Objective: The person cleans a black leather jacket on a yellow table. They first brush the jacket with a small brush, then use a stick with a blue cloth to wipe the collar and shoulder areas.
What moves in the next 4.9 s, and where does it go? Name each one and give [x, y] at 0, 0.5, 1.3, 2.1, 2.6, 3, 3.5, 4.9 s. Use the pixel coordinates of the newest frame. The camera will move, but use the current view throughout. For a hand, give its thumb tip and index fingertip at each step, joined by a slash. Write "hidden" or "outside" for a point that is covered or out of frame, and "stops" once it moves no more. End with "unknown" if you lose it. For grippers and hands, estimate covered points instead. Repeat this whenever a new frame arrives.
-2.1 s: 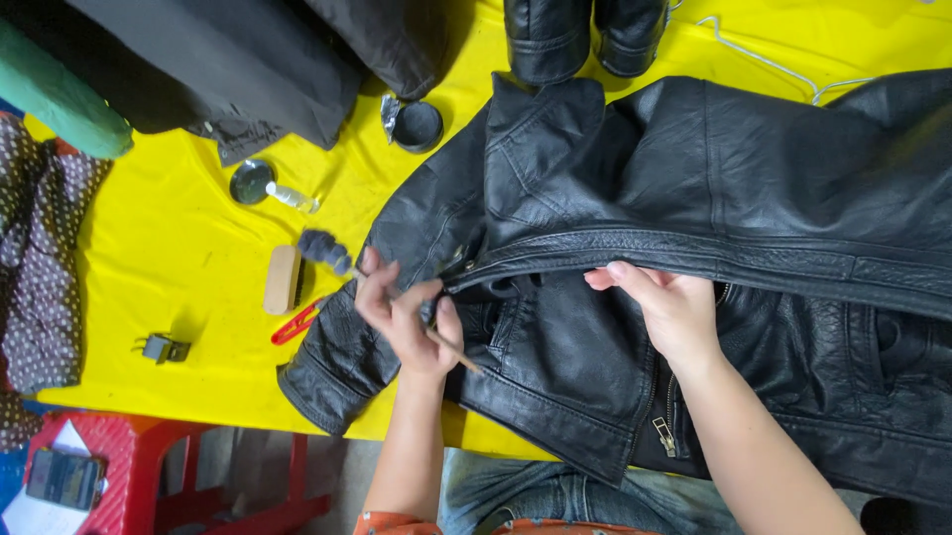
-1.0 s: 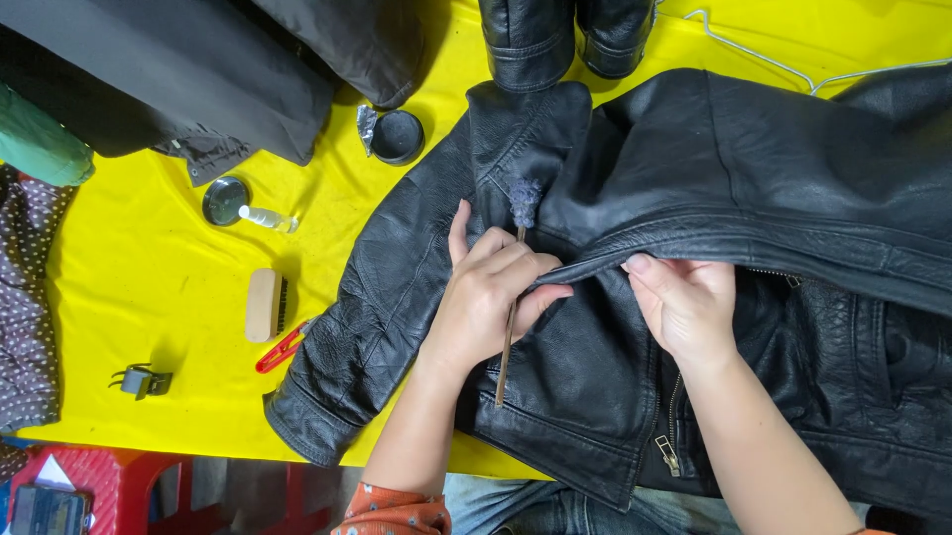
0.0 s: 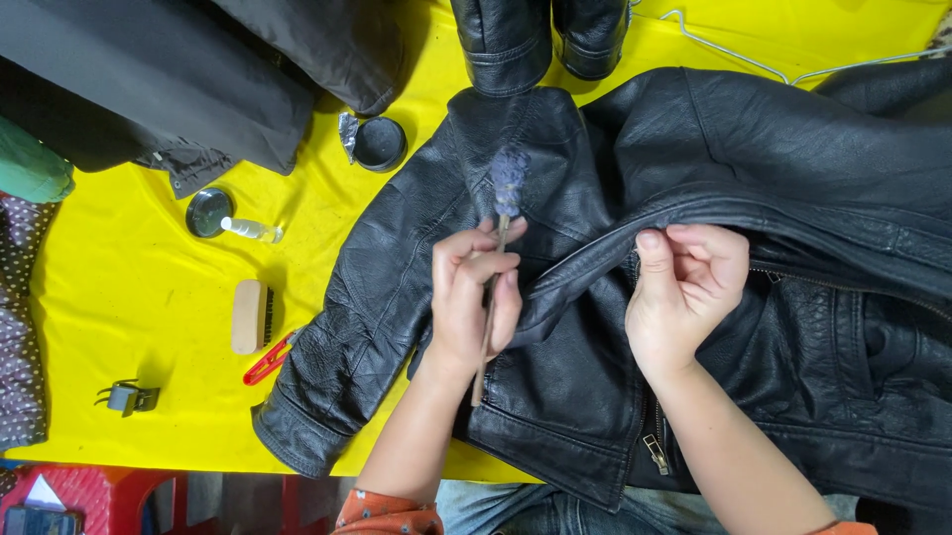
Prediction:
wooden stick with blue cloth tip: [495, 267] [500, 278] [514, 259] [496, 270] [515, 274] [511, 278] [517, 268] [583, 218]
left hand: [508, 271]/[509, 255] [502, 304]/[509, 287] [530, 260]/[537, 249] [505, 281]/[516, 269] [524, 287]/[533, 278] [528, 287]/[537, 279] [541, 284]/[549, 269] [618, 246]/[615, 228]
right hand: [654, 230]/[682, 243] [622, 240]/[679, 194] [615, 235]/[662, 184] [622, 240]/[683, 198] [674, 209]/[688, 199] [648, 204]/[668, 195] [650, 225]/[674, 197] [633, 230]/[671, 195]

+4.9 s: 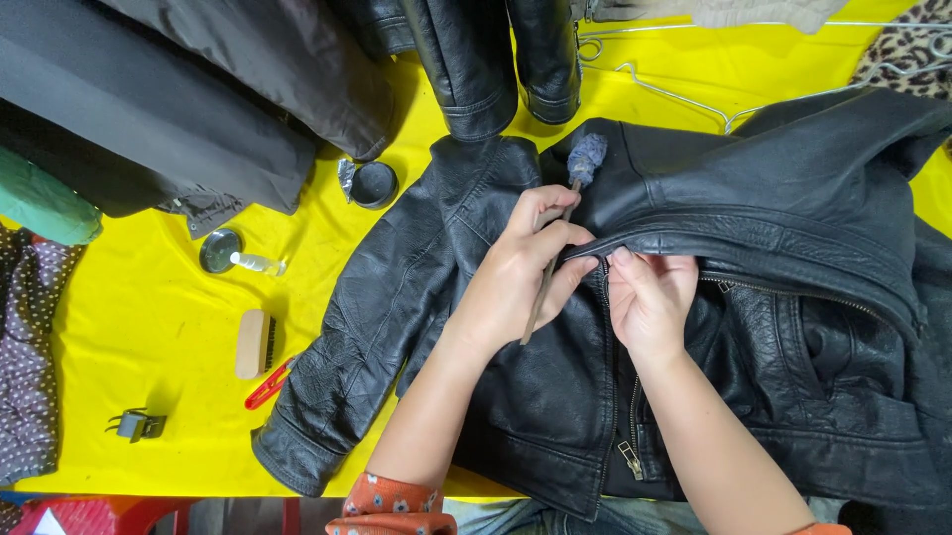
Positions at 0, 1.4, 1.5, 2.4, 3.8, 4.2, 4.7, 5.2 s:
wooden stick with blue cloth tip: [561, 235] [546, 295] [546, 291] [551, 292] [536, 318] [523, 336] [509, 327] [518, 322]
black leather jacket: [610, 309] [630, 304] [630, 306] [629, 304] [623, 302] [609, 297] stops
left hand: [594, 258]/[589, 243] [548, 315]/[562, 305] [551, 306]/[561, 295] [563, 306]/[571, 296] [551, 338]/[556, 325] [533, 357]/[543, 343] [528, 345]/[528, 337] [521, 352]/[534, 328]
right hand: [612, 247]/[643, 214] [635, 229]/[669, 191] [634, 235]/[665, 200] [634, 227]/[654, 195] [641, 226]/[655, 188] [620, 230]/[629, 188] [614, 233]/[625, 195] [617, 227]/[633, 189]

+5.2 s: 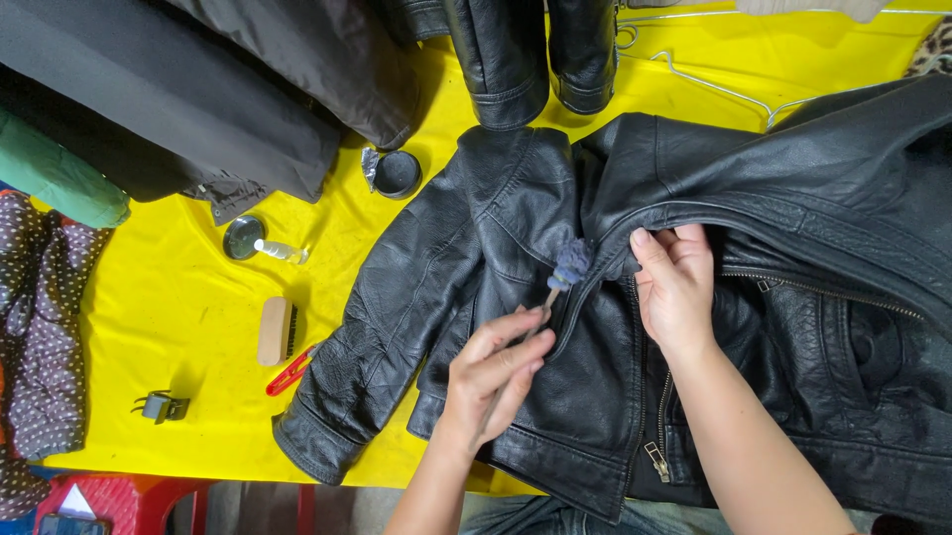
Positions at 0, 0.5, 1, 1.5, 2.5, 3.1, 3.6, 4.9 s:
wooden stick with blue cloth tip: [533, 330] [549, 340] [559, 320] [540, 299] [566, 318] [563, 309] [559, 311] [568, 285]
black leather jacket: [629, 306] [631, 309] [631, 309] [628, 314] [626, 319] [623, 306] [616, 302] [608, 309]
left hand: [534, 361]/[549, 337] [547, 367]/[573, 356] [563, 341]/[589, 338] [540, 329]/[559, 316] [574, 348]/[589, 339] [571, 332]/[580, 335] [563, 344]/[568, 343] [577, 305]/[586, 313]
right hand: [639, 232]/[657, 192] [635, 228]/[651, 191] [643, 230]/[651, 197] [643, 238]/[647, 207] [635, 241]/[634, 215] [631, 235]/[631, 214] [624, 238]/[624, 220] [624, 246]/[628, 236]

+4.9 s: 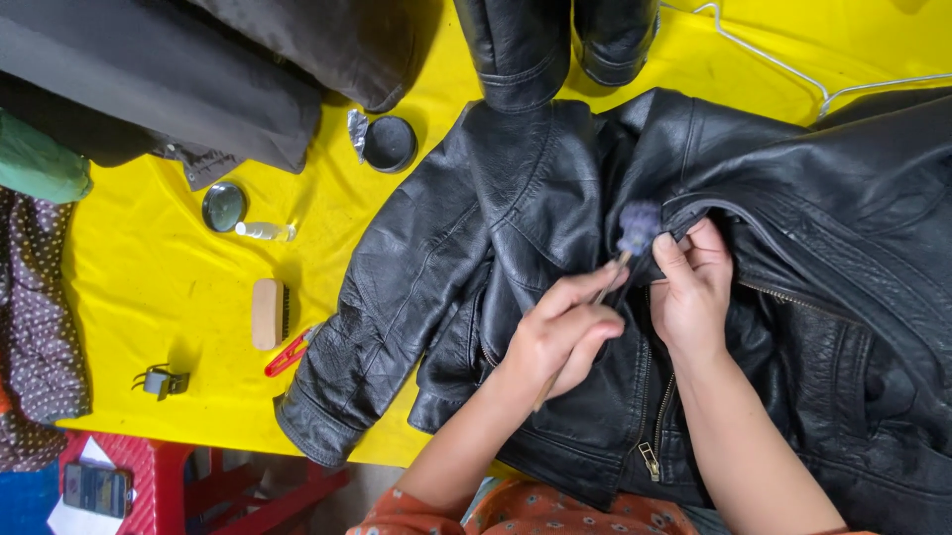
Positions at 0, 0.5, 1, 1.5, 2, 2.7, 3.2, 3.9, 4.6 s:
wooden stick with blue cloth tip: [601, 294] [574, 323] [556, 369] [488, 391] [360, 208] [535, 350] [583, 321] [594, 326] [542, 392]
black leather jacket: [637, 303] [636, 308] [634, 314] [625, 313] [622, 318] [624, 318] [633, 319] stops
left hand: [612, 324]/[620, 327] [579, 355]/[590, 353] [566, 404]/[569, 397] [481, 431]/[501, 421] [363, 192]/[382, 201] [541, 416]/[552, 378] [600, 352]/[601, 342] [622, 356]/[612, 355] [564, 423]/[557, 412]
right hand: [662, 231]/[667, 219] [658, 239]/[663, 212] [655, 242]/[656, 226] [657, 246]/[663, 217] [655, 246]/[660, 233] [652, 251]/[659, 228] [655, 252]/[660, 235] [664, 247]/[669, 238] [661, 269]/[673, 232]

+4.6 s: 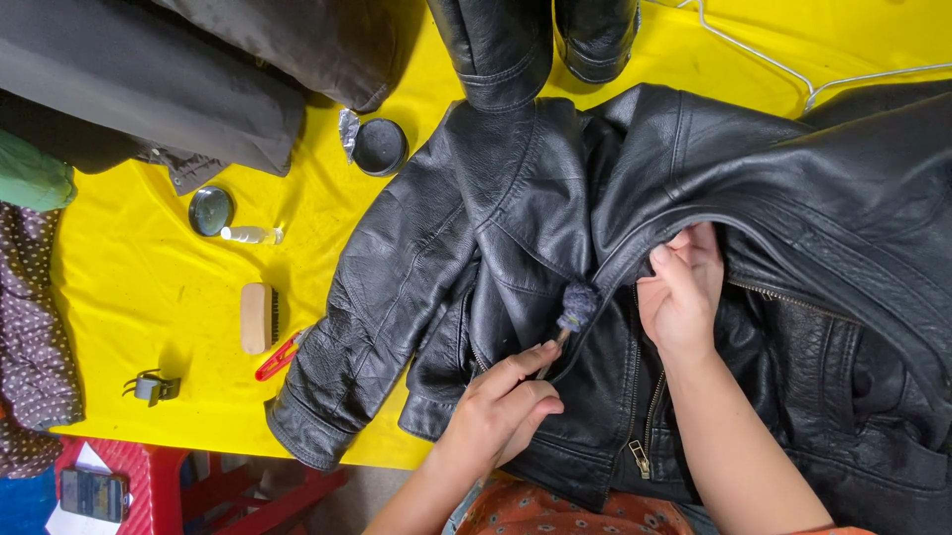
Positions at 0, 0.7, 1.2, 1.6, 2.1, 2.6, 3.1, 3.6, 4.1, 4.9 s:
wooden stick with blue cloth tip: [538, 374] [562, 352] [558, 349] [546, 372] [380, 345] [393, 311] [563, 367] [592, 337] [585, 341] [577, 352]
black leather jacket: [629, 303] [636, 302] [638, 304] [639, 308] [631, 314] [629, 314] [635, 321] stops
left hand: [561, 405]/[554, 394] [583, 391]/[572, 378] [573, 388]/[571, 378] [574, 397]/[579, 381] [425, 369]/[435, 364] [418, 323]/[438, 328] [568, 413]/[578, 370] [617, 366]/[616, 345] [604, 366]/[610, 345] [596, 365]/[606, 351]
right hand: [658, 250]/[670, 213] [663, 229]/[662, 212] [664, 227]/[661, 211] [682, 251]/[726, 193] [674, 281]/[716, 229] [663, 264]/[693, 237] [640, 261]/[668, 230] [648, 271]/[665, 249] [636, 269]/[660, 243] [645, 264]/[671, 240]

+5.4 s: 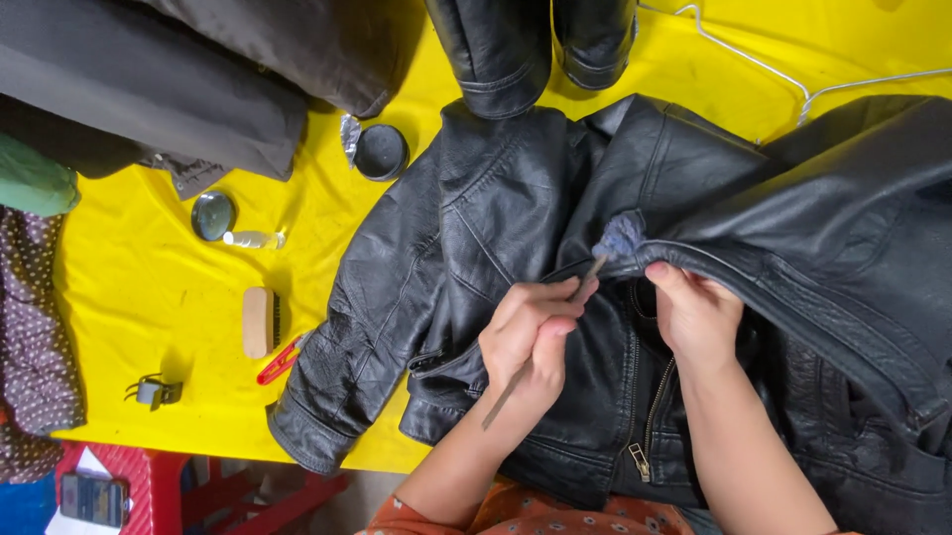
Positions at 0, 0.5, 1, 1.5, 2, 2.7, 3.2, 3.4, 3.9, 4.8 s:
wooden stick with blue cloth tip: [567, 309] [585, 321] [573, 346] [556, 351] [553, 354] [601, 344] [605, 346] [559, 366] [554, 371] [527, 375]
black leather jacket: [631, 309] [632, 312] [632, 316] [634, 314] [635, 315] [638, 317] [638, 322] stops
left hand: [562, 315]/[585, 309] [594, 339]/[603, 320] [591, 372]/[595, 346] [565, 391]/[568, 361] [566, 392]/[569, 362] [627, 383]/[623, 347] [627, 388]/[628, 351] [571, 410]/[573, 376] [563, 410]/[567, 381] [518, 431]/[550, 390]
right hand: [643, 263]/[667, 239] [647, 260]/[670, 234] [651, 256]/[672, 227] [647, 269]/[669, 247] [645, 263]/[668, 231] [642, 272]/[659, 245] [644, 269]/[656, 257] [649, 280]/[671, 255] [654, 280]/[672, 259] [659, 289]/[695, 246]

